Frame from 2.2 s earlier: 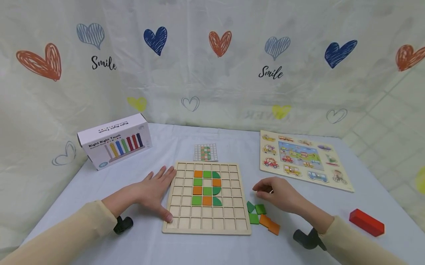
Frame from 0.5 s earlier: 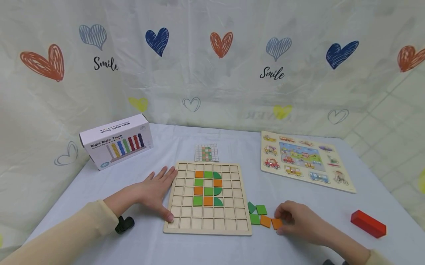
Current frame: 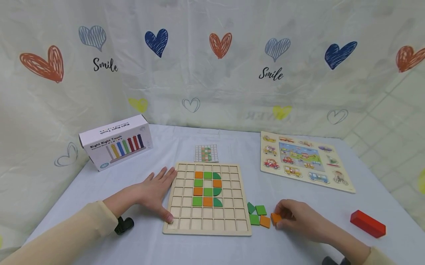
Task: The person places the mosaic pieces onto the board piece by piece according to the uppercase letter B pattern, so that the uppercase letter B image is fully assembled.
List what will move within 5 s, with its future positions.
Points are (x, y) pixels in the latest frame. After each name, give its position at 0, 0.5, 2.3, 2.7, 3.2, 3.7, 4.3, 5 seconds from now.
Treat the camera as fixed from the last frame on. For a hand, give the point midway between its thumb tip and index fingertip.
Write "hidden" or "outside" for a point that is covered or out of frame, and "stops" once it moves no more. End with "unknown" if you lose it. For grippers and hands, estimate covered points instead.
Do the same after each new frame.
orange square tile: (276, 219) (261, 205) (198, 211) stops
right hand: (280, 221) (266, 209) (204, 215) (203, 217) (202, 216) (202, 216) (219, 208) (261, 203)

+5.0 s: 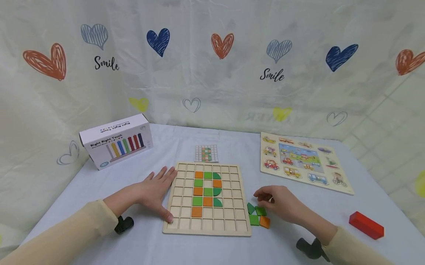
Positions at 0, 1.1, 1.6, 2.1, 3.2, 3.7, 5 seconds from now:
green square tile: (260, 211) (260, 204) (255, 196) (224, 206) (197, 224) stops
right hand: (261, 204) (266, 207) (261, 200) (230, 210) (204, 229) (202, 229) (229, 206)

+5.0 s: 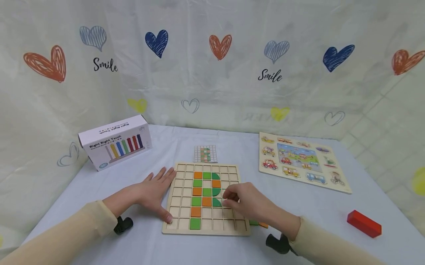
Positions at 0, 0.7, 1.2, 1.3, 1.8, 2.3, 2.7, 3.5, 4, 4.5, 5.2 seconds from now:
orange square tile: (264, 225) (264, 225) (263, 220) (263, 220) (263, 216) (238, 213) (214, 222) (207, 223) stops
right hand: (228, 205) (261, 217) (264, 225) (266, 225) (270, 219) (244, 217) (220, 226) (213, 228) stops

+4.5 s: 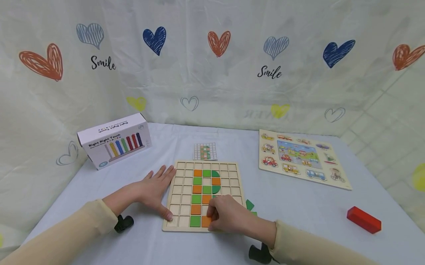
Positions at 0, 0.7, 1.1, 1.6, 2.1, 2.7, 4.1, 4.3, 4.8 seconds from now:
green square tile: (254, 213) (254, 213) (254, 213) (254, 213) (254, 213) (253, 216) (219, 209) stops
right hand: (213, 225) (211, 225) (214, 223) (241, 204) (258, 212) (261, 220) (226, 214) stops

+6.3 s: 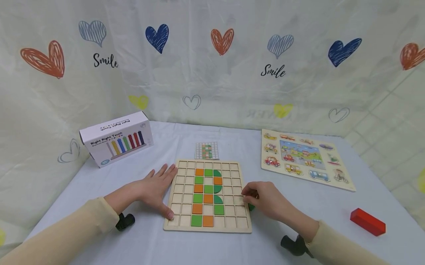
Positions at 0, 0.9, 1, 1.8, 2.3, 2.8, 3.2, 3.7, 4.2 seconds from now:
dark green quarter-circle tile: (251, 207) (251, 205) (252, 205) (247, 195) (230, 205) (220, 220) stops
right hand: (250, 200) (257, 208) (258, 208) (248, 200) (236, 204) (227, 218) (225, 221) (225, 222) (226, 225)

